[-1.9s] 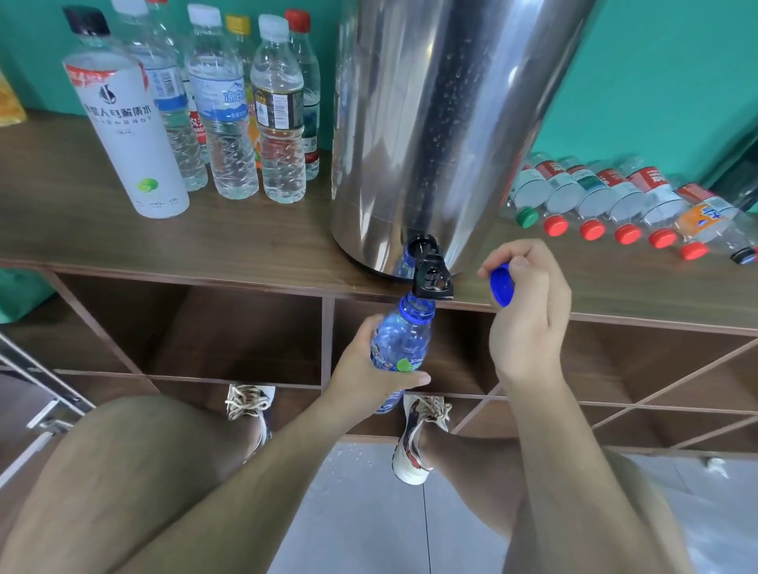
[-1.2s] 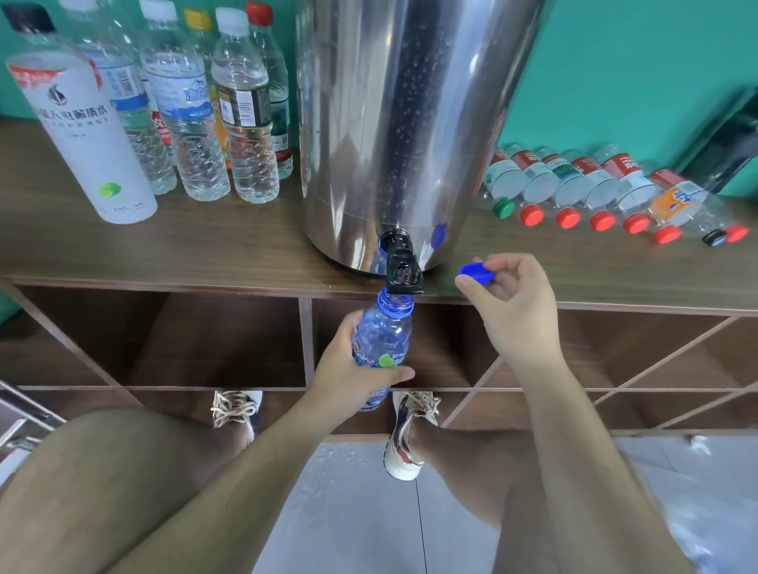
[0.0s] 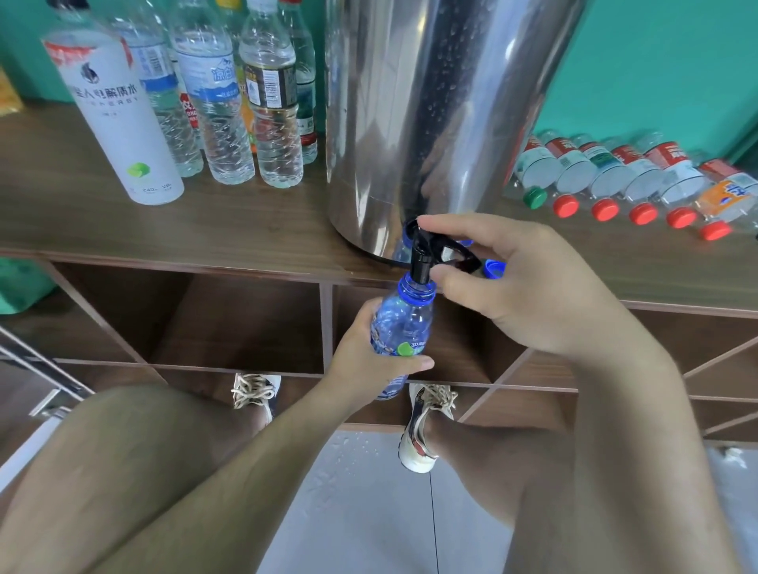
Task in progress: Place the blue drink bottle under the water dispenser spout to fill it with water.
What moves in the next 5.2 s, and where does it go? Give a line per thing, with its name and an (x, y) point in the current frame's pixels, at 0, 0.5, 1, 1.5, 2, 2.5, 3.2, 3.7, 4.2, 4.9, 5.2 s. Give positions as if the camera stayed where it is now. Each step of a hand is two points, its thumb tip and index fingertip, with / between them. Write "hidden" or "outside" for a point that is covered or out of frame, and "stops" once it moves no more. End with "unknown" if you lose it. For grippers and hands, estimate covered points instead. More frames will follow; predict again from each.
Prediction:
right hand: (436, 274)/(421, 228) (453, 265)/(434, 230) (458, 249)/(437, 228) (461, 252)/(437, 228) (459, 260)/(432, 238) (458, 267)/(435, 246) (456, 286)/(435, 255) (459, 281)/(434, 253) stops

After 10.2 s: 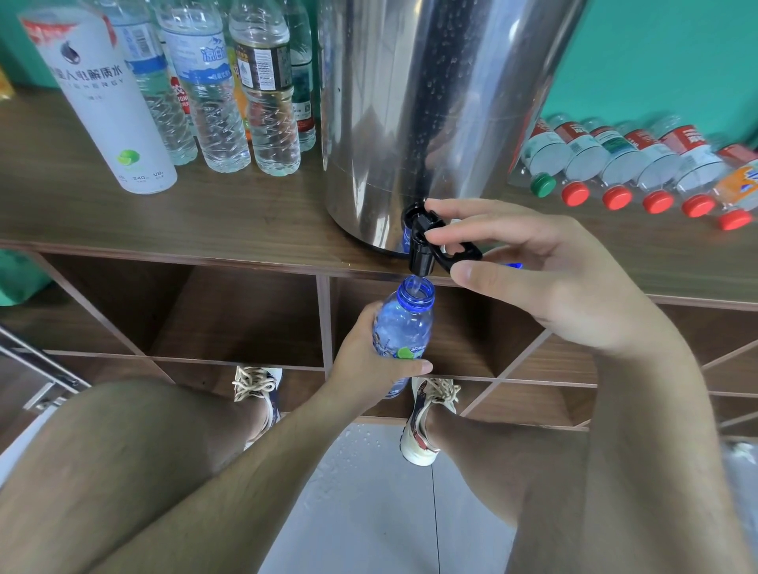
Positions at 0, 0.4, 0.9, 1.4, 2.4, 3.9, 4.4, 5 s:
right hand: (461, 272)/(436, 241) (460, 272)/(437, 241) (454, 289)/(435, 246) (452, 284)/(437, 242) (450, 285)/(437, 244) (453, 281)/(437, 239) (447, 280)/(437, 239) (445, 268)/(436, 232)

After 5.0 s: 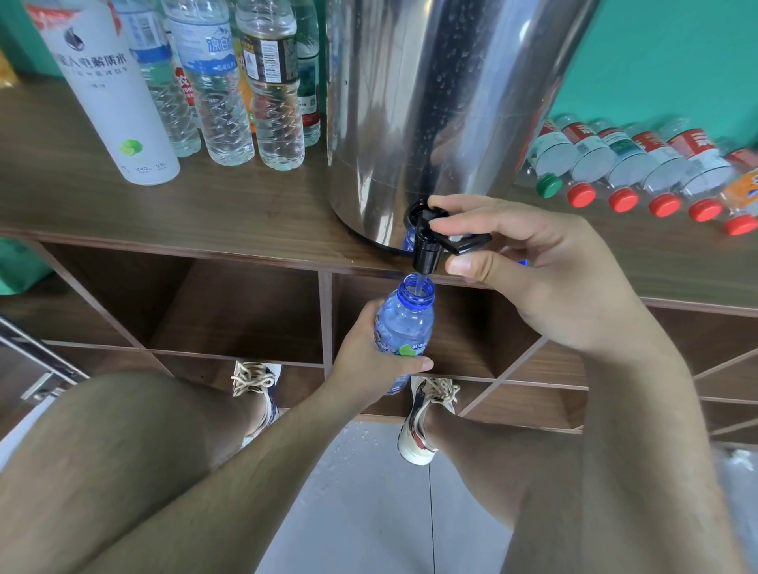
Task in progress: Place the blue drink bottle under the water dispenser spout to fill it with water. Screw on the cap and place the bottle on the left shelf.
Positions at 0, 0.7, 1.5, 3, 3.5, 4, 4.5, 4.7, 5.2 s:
blue drink bottle: (403, 331) (403, 332) (406, 334) (430, 353) (430, 352) (445, 392) (428, 372) (395, 319) (236, 164)
blue bottle cap: (522, 263) (522, 263) (478, 287) (476, 303) (475, 304) (521, 357) (491, 307) (446, 220) (200, 38)
black dispenser tap lever: (462, 241) (438, 195) stops
left hand: (431, 358)/(402, 303) (430, 362)/(403, 308) (433, 368)/(407, 309) (441, 390)/(440, 327) (440, 390)/(437, 324) (458, 442)/(461, 373) (450, 442)/(438, 352) (414, 371)/(379, 287) (235, 167)/(175, 107)
right hand: (450, 266)/(442, 229) (474, 205)/(473, 198) (459, 306)/(462, 262) (453, 318)/(456, 279) (461, 317)/(458, 293) (480, 337)/(526, 361) (444, 294)/(543, 324) (393, 196)/(507, 258) (137, 123)/outside

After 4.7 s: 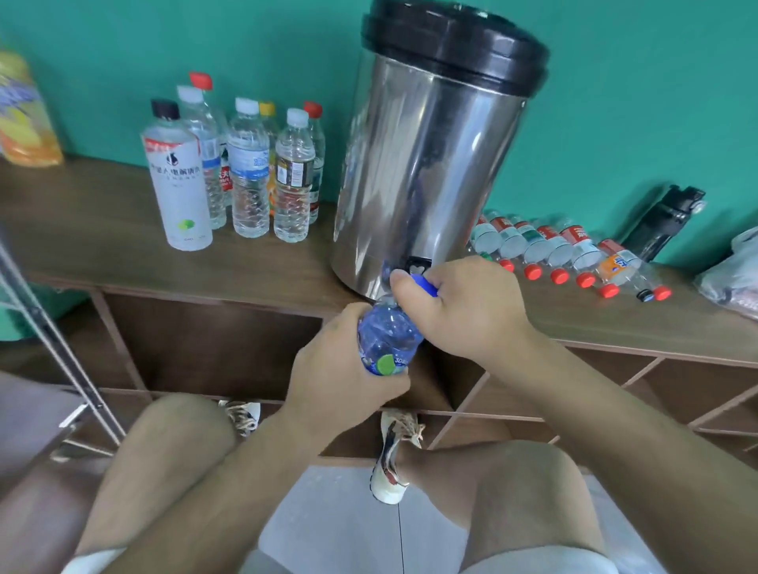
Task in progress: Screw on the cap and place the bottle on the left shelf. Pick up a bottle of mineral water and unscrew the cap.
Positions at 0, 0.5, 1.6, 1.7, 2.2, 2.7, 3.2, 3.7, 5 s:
blue drink bottle: (384, 349) (267, 239) (235, 192) (241, 196) stops
blue bottle cap: (423, 284) (268, 170) (231, 129) stops
clear mineral water bottle with green label: (483, 236) (483, 236) (483, 236) (483, 236) (483, 236) (463, 227) (571, 252) (493, 266) (379, 382)
green bottle cap: (482, 259) (482, 259) (482, 259) (482, 259) (482, 259) (478, 257) (626, 295) (674, 279) hidden
left hand: (404, 375)/(382, 322) (284, 246)/(247, 208) (260, 229)/(254, 200) (302, 228)/(302, 203) (512, 280)/(518, 244) (489, 277)/(492, 241) (527, 308)/(551, 246) (492, 323)/(494, 221) (408, 403)/(385, 359)
right hand: (397, 271)/(455, 304) (240, 223)/(245, 153) (275, 193)/(283, 184) (321, 208)/(327, 199) (513, 288)/(521, 273) (478, 260)/(484, 255) (624, 297)/(624, 284) (743, 255)/(679, 323) (456, 264)/(443, 265)

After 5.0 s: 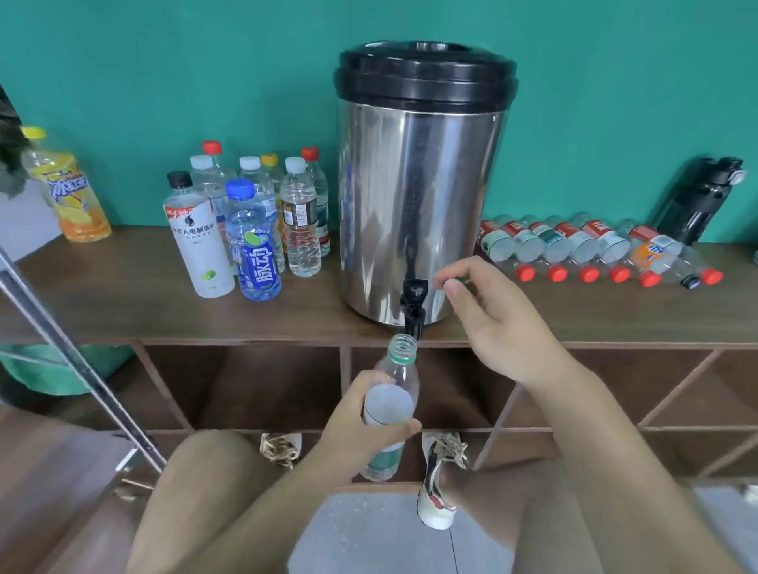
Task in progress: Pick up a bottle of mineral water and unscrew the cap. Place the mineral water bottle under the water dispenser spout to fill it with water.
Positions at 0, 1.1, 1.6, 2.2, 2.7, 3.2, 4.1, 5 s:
black dispenser tap lever: (415, 293) (415, 293) (415, 292) (421, 314) (418, 325) (420, 326) (420, 326) (429, 314)
clear mineral water bottle with green label: (390, 408) (400, 391) (401, 389) (403, 388) stops
green bottle cap: hidden hidden (441, 301) (445, 324) (469, 333) (512, 305) (465, 321) hidden
left hand: (423, 428)/(397, 384) (426, 404)/(401, 375) (426, 401)/(400, 370) (428, 400)/(402, 368) stops
right hand: (448, 285)/(435, 287) (446, 267)/(435, 284) (408, 296)/(407, 277) (419, 309)/(418, 312) (428, 319)/(435, 322) (503, 298)/(496, 298) (469, 299)/(476, 289) (435, 325)/(428, 315)

